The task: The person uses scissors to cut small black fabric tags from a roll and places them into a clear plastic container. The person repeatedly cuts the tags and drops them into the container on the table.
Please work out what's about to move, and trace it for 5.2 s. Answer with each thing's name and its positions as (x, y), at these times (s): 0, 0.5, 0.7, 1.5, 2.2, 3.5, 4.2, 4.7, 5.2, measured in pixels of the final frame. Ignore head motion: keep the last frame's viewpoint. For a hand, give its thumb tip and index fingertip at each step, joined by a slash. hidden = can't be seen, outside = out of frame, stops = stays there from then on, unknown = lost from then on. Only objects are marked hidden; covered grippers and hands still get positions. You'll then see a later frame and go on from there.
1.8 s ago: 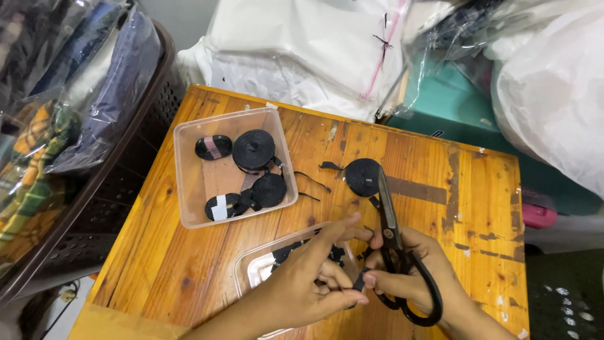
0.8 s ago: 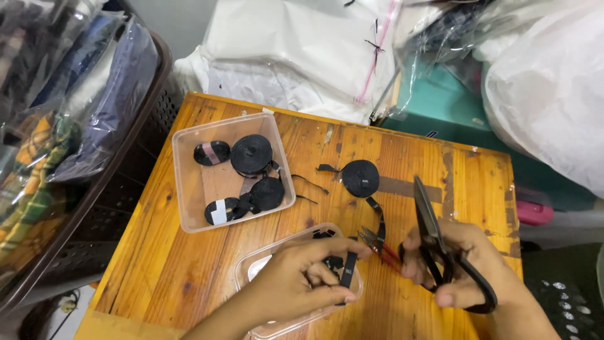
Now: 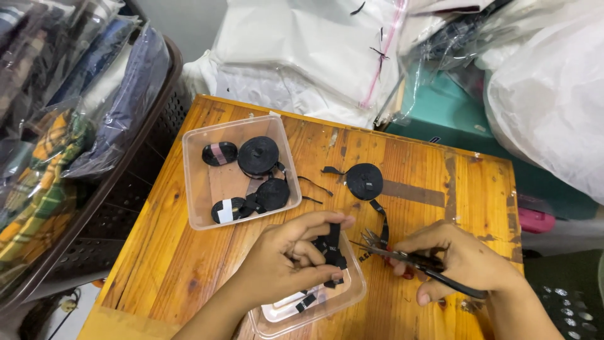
large black scissors: (415, 263) (413, 270) (412, 268) (414, 265) (405, 271) (396, 246) (437, 237) (420, 268) (404, 274)
short black label strip: (333, 244) (343, 256) (338, 251) (337, 246) (346, 263) (360, 274) (349, 256) (337, 245) (346, 263)
left hand: (342, 275)/(343, 218) (346, 284)/(356, 233) (343, 278)/(351, 228) (345, 275)/(348, 221) (350, 288)/(362, 240) (368, 294)/(366, 240) (360, 281)/(365, 240) (347, 270)/(347, 223) (356, 287)/(365, 246)
right hand: (416, 298)/(394, 271) (421, 298)/(385, 277) (419, 297)/(388, 274) (412, 291)/(389, 269) (396, 294)/(382, 280) (366, 267)/(377, 245) (437, 286)/(402, 237) (414, 289)/(384, 264) (387, 275)/(370, 284)

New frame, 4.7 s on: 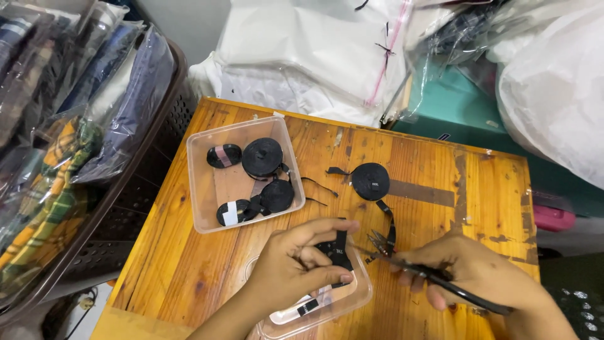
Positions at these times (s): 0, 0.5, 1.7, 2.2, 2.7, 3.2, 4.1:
large black scissors: (427, 273) (410, 280) (394, 261) (406, 241) (435, 256) (418, 277) (408, 259)
short black label strip: (340, 249) (349, 268) (361, 286) (368, 283) (350, 269) (343, 264) (307, 273)
left hand: (350, 276)/(351, 227) (359, 293)/(368, 251) (365, 307)/(359, 212) (370, 308)/(364, 279) (356, 290)/(368, 251) (352, 286)/(362, 243) (316, 291)/(324, 237)
right hand: (421, 294)/(390, 269) (392, 280)/(376, 289) (362, 285)/(372, 259) (375, 262)/(385, 240) (431, 299)/(402, 249) (401, 299)/(380, 277) (399, 284)/(391, 270)

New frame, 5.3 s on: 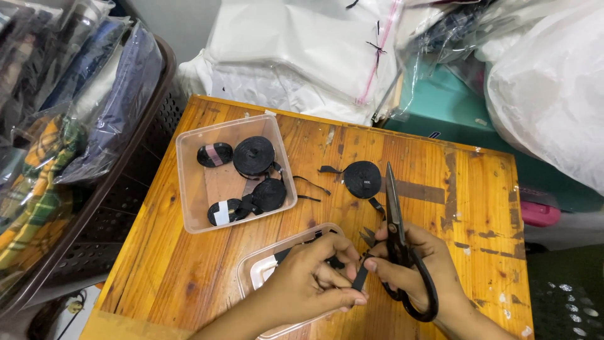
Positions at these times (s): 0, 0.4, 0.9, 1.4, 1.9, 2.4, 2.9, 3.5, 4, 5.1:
large black scissors: (397, 241) (403, 237) (430, 273) (404, 279) (407, 268) (383, 263) (400, 235) (426, 255) (415, 275) (411, 254)
short black label strip: (361, 277) (360, 284) (335, 258) (345, 266) (309, 274) (351, 275) (359, 273) (343, 264) (340, 261) hidden
left hand: (364, 301)/(355, 267) (363, 309)/(374, 276) (339, 286)/(341, 237) (350, 290)/(357, 248) (322, 299)/(332, 226) (359, 292)/(352, 218) (361, 294)/(358, 256) (351, 289)/(358, 255) (347, 287)/(355, 244) (317, 247)/(326, 220)
right hand: (367, 261)/(376, 240) (379, 263)/(380, 236) (418, 305)/(411, 285) (391, 303)/(391, 295) (402, 294)/(394, 282) (356, 292)/(355, 257) (369, 257)/(382, 238) (447, 310)/(394, 254) (419, 309)/(406, 289) (409, 276)/(402, 270)

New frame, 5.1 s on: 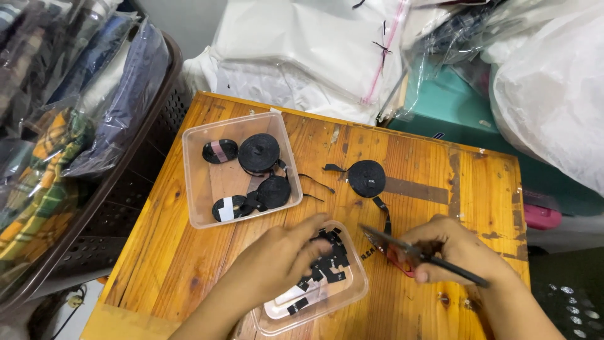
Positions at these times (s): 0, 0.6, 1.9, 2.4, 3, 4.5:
large black scissors: (415, 253) (441, 195) (452, 187) (449, 185) (446, 183) (424, 221)
clear plastic container of cut tags: (306, 279) (302, 285) (315, 311) stops
pair of thin black label strips: (315, 189) (315, 189) (316, 193) hidden hidden (338, 270)
long curled black label strip: (388, 224) (388, 224) (388, 224) (388, 224) (388, 224) (389, 253)
left hand: (322, 245)/(331, 218) (310, 242)/(330, 224) (313, 243)/(325, 192) (377, 253)/(383, 241) (367, 209)/(362, 199) (323, 315)/(327, 287)
right hand: (414, 275)/(406, 269) (439, 197)/(422, 196) (450, 184)/(431, 184) (447, 184)/(430, 183) (443, 181)/(426, 182) (393, 246)/(402, 220)

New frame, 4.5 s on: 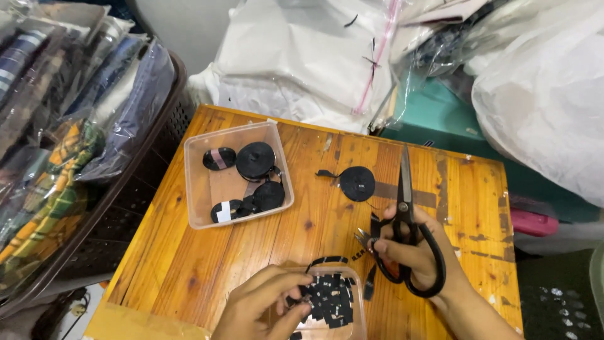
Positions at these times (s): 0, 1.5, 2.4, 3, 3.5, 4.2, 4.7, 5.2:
large black scissors: (406, 219) (357, 281) (378, 252) (386, 325) (363, 338) outside outside (375, 302)
pair of thin black label strips: (323, 263) (316, 281) (336, 289) (303, 281) (315, 298) (304, 300) (303, 301) (334, 326)
long curled black label strip: (374, 250) (350, 246) stops
left hand: (309, 305)/(313, 279) (324, 291)/(335, 285) (329, 311)/(335, 304) (296, 293)/(301, 293) (313, 305)/(321, 306) (315, 310)/(321, 312) (313, 307)/(320, 308) (337, 329)/(340, 335)
right hand: (377, 243)/(385, 219) (328, 310)/(338, 276) (351, 279)/(357, 254) outside/(370, 334) outside outside outside (338, 336)/(352, 302)

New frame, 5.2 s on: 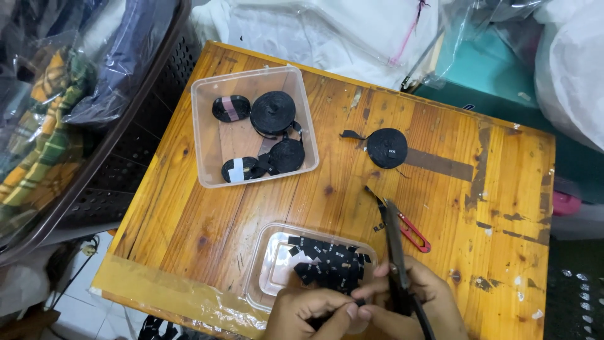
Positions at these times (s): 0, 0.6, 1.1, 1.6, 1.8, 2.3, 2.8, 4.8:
large black scissors: (400, 279) (415, 298) (388, 322) (380, 326) (378, 324) (376, 323) (374, 323) hidden
pair of thin black label strips: (359, 303) (341, 288) (329, 272) (328, 273) (329, 280) (326, 281) (326, 280) (320, 278)
left hand: (363, 308)/(366, 313) (337, 299)/(344, 303) (319, 282)/(328, 279) (323, 281)/(337, 286) (327, 284)/(337, 291) (330, 282)/(340, 294) (329, 285)/(340, 298) (314, 281)/(328, 280)
right hand: (357, 308)/(374, 276) (393, 297)/(382, 280) outside/(373, 333) outside/(364, 337) outside/(366, 339) outside/(368, 339) outside/(364, 338) unknown

